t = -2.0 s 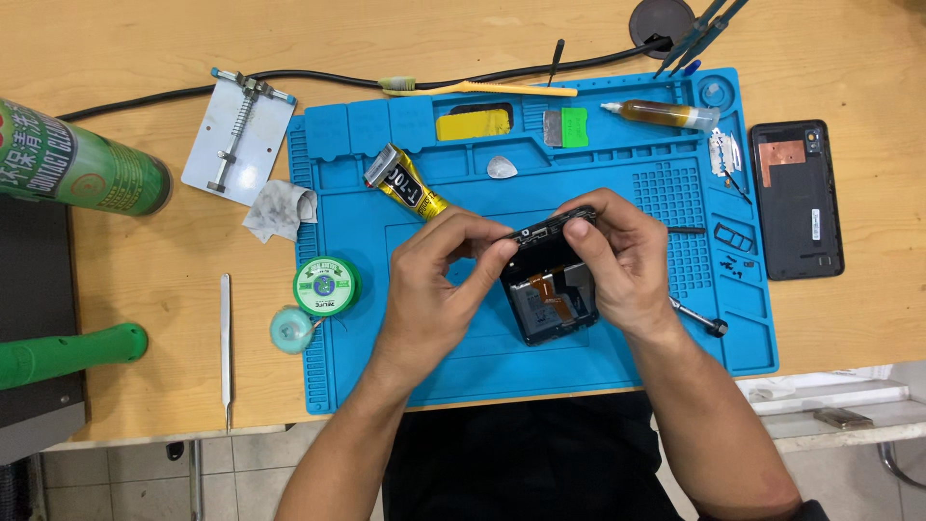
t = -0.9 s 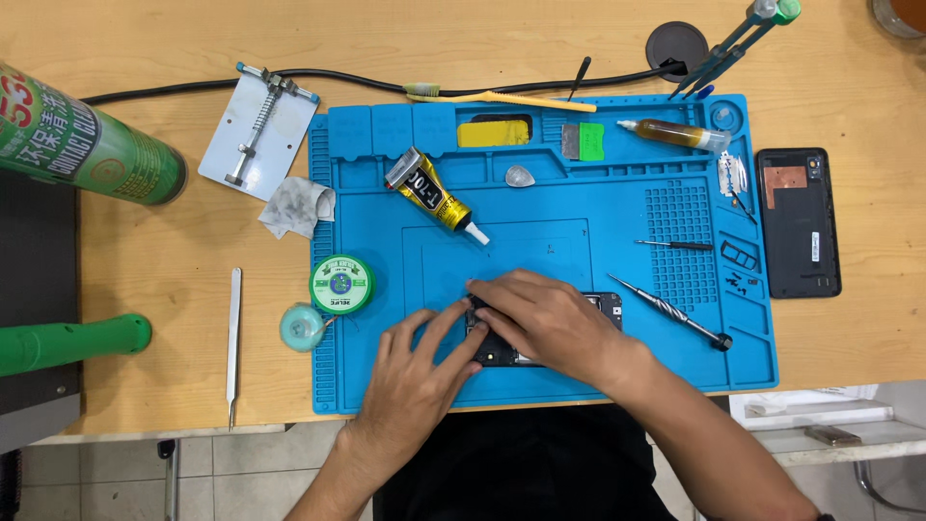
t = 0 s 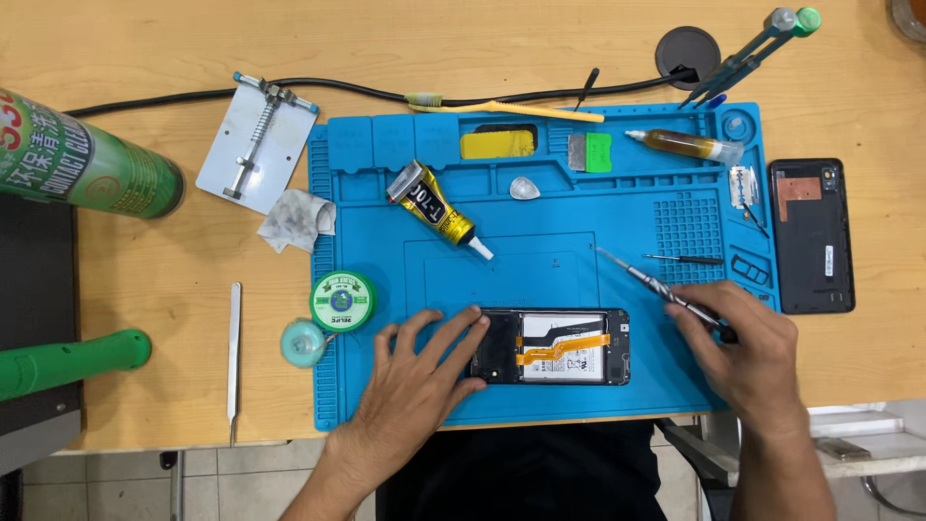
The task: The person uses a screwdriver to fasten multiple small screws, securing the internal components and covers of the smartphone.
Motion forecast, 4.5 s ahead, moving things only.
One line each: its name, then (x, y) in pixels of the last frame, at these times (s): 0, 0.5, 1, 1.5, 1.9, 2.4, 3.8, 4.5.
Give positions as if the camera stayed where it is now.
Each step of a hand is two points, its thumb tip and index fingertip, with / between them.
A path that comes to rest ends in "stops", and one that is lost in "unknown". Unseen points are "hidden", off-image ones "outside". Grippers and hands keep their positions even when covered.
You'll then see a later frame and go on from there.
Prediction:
silver precision screwdriver with spiral grip: (664, 292) (541, 300) (554, 335) (554, 334) (555, 332) (556, 330) (539, 314) (510, 303)
left hand: (483, 385)/(484, 322) (484, 381)/(475, 331) (483, 381)/(481, 337) (483, 380)/(484, 330) (484, 380)/(483, 332) (484, 380)/(482, 333) (484, 385)/(466, 290) (484, 383)/(482, 308)
right hand: (670, 313)/(672, 296) (560, 320)/(552, 293) (570, 336)/(567, 329) (569, 338)/(564, 327) (571, 338)/(567, 327) (572, 332)/(569, 325) (554, 315)/(558, 318) (511, 301)/(522, 310)

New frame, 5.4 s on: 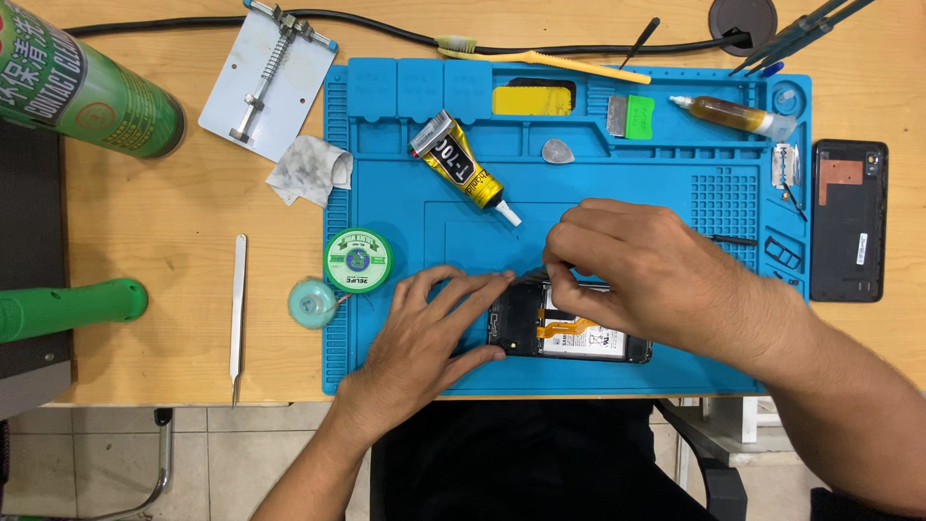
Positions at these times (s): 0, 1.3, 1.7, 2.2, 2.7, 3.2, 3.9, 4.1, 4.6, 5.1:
silver precision screwdriver with spiral grip: (551, 272) hidden hidden hidden hidden (610, 199) (711, 255) (675, 292) (634, 283) (610, 305)
left hand: (506, 354)/(511, 276) (504, 355)/(487, 273) (503, 358)/(479, 257) (503, 354)/(499, 311) (505, 355)/(501, 310) (506, 354)/(504, 309) (510, 354)/(503, 305) (538, 344)/(533, 294) (489, 265)/(472, 272) (503, 283)/(498, 281)
right hand: (550, 269)/(563, 278) (569, 282)/(504, 280) (541, 269)/(499, 264) (564, 283)/(507, 281) (548, 274)/(506, 270) (614, 229)/(613, 194) (727, 258)/(723, 249) (693, 293)/(686, 285) (649, 283)/(643, 274) (629, 305)/(622, 299)

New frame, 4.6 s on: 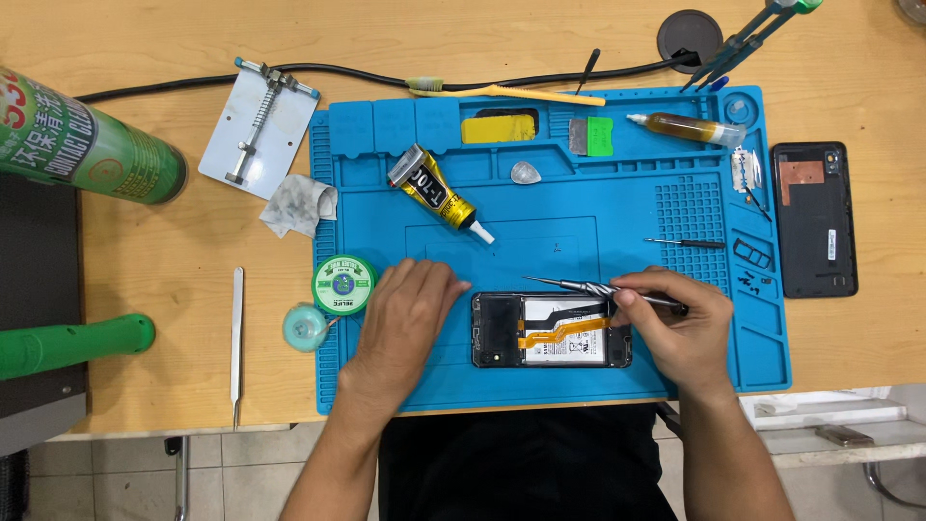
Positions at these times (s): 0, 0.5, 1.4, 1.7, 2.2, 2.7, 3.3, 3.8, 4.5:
silver precision screwdriver with spiral grip: (603, 291) (580, 314) (566, 309) (573, 310) (602, 295) (573, 290) hidden hidden hidden
left hand: (466, 283)/(450, 290) (473, 298)/(468, 296) (492, 298)/(496, 295) (505, 303)/(512, 296) (511, 319)/(499, 272) (509, 333)/(511, 298) (506, 332)/(508, 299) (505, 334)/(510, 296) (437, 278)/(446, 286)
right hand: (618, 290)/(611, 282) (597, 312)/(591, 306) (590, 314)/(585, 304) (598, 310)/(591, 303) (626, 298)/(635, 290) (566, 300)/(580, 294) (547, 285)/(571, 295) (532, 299)/(553, 281) (524, 303)/(529, 276)

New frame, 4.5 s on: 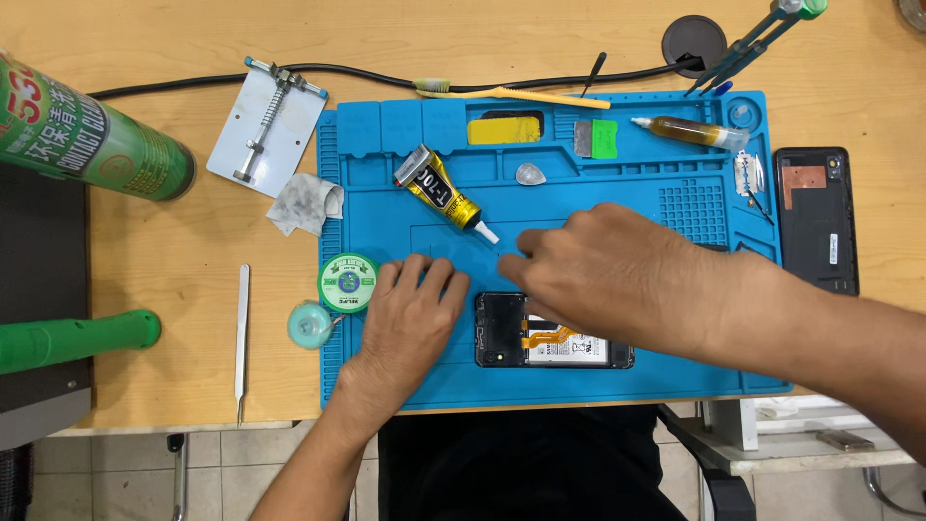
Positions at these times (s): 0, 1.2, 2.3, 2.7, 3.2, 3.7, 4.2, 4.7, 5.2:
silver precision screwdriver with spiral grip: hidden (572, 325) hidden hidden hidden hidden hidden (493, 288) (539, 304)
yellow T-700 glue tube: (443, 191) (443, 191) (443, 191) (443, 191) (460, 186) (434, 222) stops
left hand: (443, 277)/(453, 284) (470, 332)/(475, 321) (498, 340)/(489, 305) (477, 317)/(475, 284) (567, 248)/(567, 203) (545, 252)/(536, 242) (474, 262)/(480, 260) (397, 274)/(402, 276) (430, 300)/(435, 299)
right hand: (530, 301)/(536, 275) (583, 335)/(579, 312) (497, 309)/(510, 302) (522, 294)/(528, 310) (519, 264)/(529, 297) (487, 284)/(519, 298) (498, 274)/(519, 303) (489, 311)/(485, 289) (559, 302)/(558, 292)

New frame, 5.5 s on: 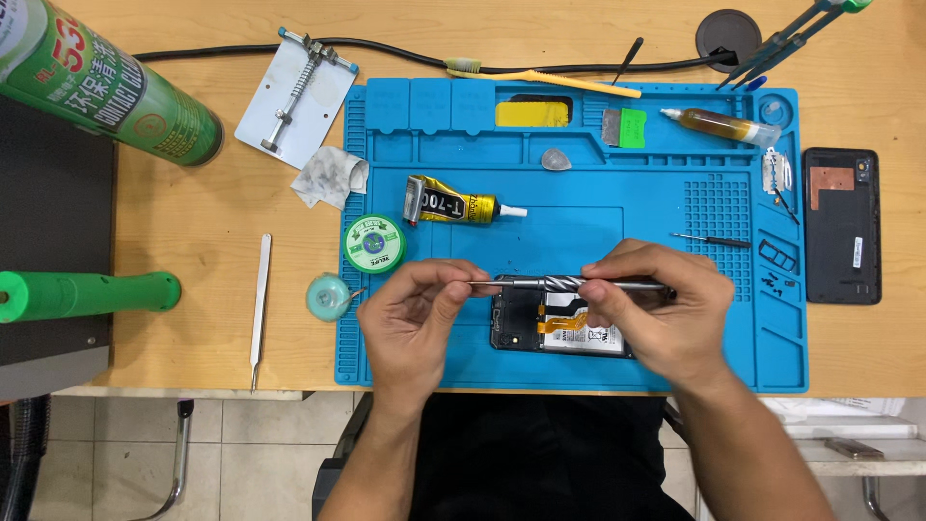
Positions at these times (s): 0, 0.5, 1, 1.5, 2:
left hand: (467, 278)/(467, 278) (515, 359)/(503, 319) (510, 355)/(500, 316) (485, 264)/(501, 256) (489, 251)/(483, 249)
right hand: (579, 278)/(583, 275) (507, 325)/(532, 319) (542, 323)/(521, 326) (521, 289)/(527, 309) (486, 328)/(527, 305)

